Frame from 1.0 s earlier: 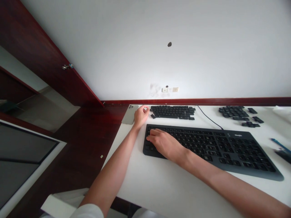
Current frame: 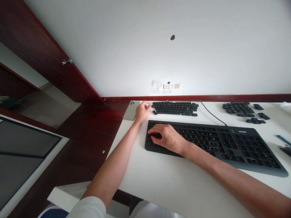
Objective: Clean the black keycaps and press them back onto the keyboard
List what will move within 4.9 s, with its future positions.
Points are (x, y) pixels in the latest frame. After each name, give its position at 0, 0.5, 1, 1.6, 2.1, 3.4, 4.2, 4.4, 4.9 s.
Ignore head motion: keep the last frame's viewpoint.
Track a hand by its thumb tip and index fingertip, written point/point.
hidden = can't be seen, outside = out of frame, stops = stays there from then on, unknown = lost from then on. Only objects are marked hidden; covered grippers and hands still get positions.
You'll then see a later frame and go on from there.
black keycap: (153, 106) hidden hidden hidden hidden (153, 106) (152, 106) (152, 105) (149, 128)
left hand: (150, 106)/(151, 105) (150, 106)/(151, 105) (150, 106)/(152, 105) (150, 106)/(152, 105) (149, 107)/(151, 105) (151, 108)/(154, 105) (150, 108)/(152, 107) (151, 107)/(152, 106) (147, 128)/(147, 128)
right hand: (154, 136)/(148, 133) (155, 132)/(150, 133) (153, 135)/(148, 135) (154, 135)/(150, 137) (155, 140)/(153, 144) (137, 181)/(134, 181) stops

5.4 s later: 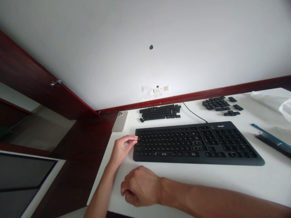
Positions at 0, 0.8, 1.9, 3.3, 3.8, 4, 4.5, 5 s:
left hand: (136, 140)/(138, 140) (136, 140)/(138, 140) (135, 140)/(138, 140) (136, 141)/(140, 141) (139, 138)/(136, 137) (140, 138)/(138, 128) (141, 138)/(140, 130) (142, 138)/(140, 130)

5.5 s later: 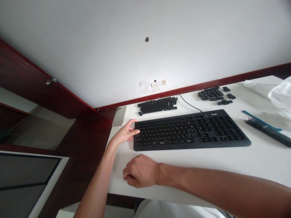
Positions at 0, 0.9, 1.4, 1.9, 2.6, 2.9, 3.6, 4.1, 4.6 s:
black keycap: (139, 105) (139, 105) (139, 105) (139, 105) (137, 108) (133, 116) (134, 123) (136, 126) (137, 127)
left hand: (141, 131)/(138, 123) (140, 131)/(138, 122) (133, 114)/(136, 106) (134, 113)/(138, 104) (134, 113)/(137, 108) (133, 117)/(134, 116) (134, 123)/(134, 123) (137, 127)/(137, 127) (137, 128)/(136, 129)

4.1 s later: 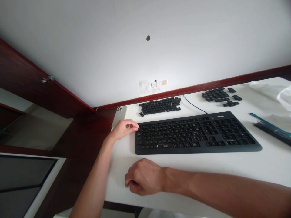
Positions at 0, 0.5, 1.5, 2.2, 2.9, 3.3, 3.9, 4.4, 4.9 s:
left hand: (138, 129)/(138, 129) (138, 130)/(138, 131) (139, 130)/(138, 131) (140, 131)/(138, 131) (141, 134)/(137, 129) (140, 130)/(137, 129) stops

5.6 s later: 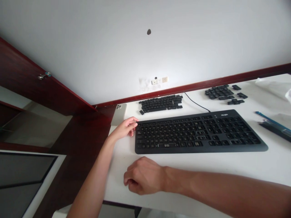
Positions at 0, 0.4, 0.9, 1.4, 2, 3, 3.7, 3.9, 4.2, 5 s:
black keycap: (140, 102) (140, 102) (140, 102) (140, 102) (140, 102) (140, 102) (137, 112) (141, 115) (141, 117) (138, 122)
left hand: (139, 124)/(138, 124) (141, 120)/(137, 125) (147, 120)/(138, 125) (142, 128)/(139, 123) (141, 135)/(140, 124) (139, 105)/(139, 102) (137, 112)/(137, 111) (142, 116)/(142, 116) (143, 119)/(145, 118) (136, 107)/(141, 109)
right hand: (131, 184)/(128, 187) (131, 184)/(128, 187) (132, 185)/(128, 188) (131, 188)/(127, 189) (131, 189)/(128, 190) (130, 193)/(134, 188) (130, 181)/(125, 182) (137, 127)/(131, 127) (143, 117)/(142, 118) (140, 122)/(139, 123)

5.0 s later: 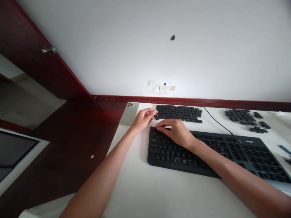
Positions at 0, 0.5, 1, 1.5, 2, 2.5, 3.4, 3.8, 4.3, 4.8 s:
left hand: (157, 111)/(158, 114) (157, 111)/(159, 115) (157, 112)/(159, 116) (160, 113)/(161, 118) (157, 112)/(159, 118) (158, 113)/(159, 119) (155, 111)/(154, 117) (155, 113)/(153, 115) (151, 117)/(155, 114) (152, 117)/(156, 116)
right hand: (159, 128)/(156, 129) (156, 130)/(153, 130) (156, 133)/(155, 136) (159, 134)/(155, 136) (163, 127)/(154, 126) (163, 136)/(154, 135) (170, 164)/(159, 161) (167, 168)/(164, 166) (179, 146)/(175, 145) (179, 151)/(172, 146)

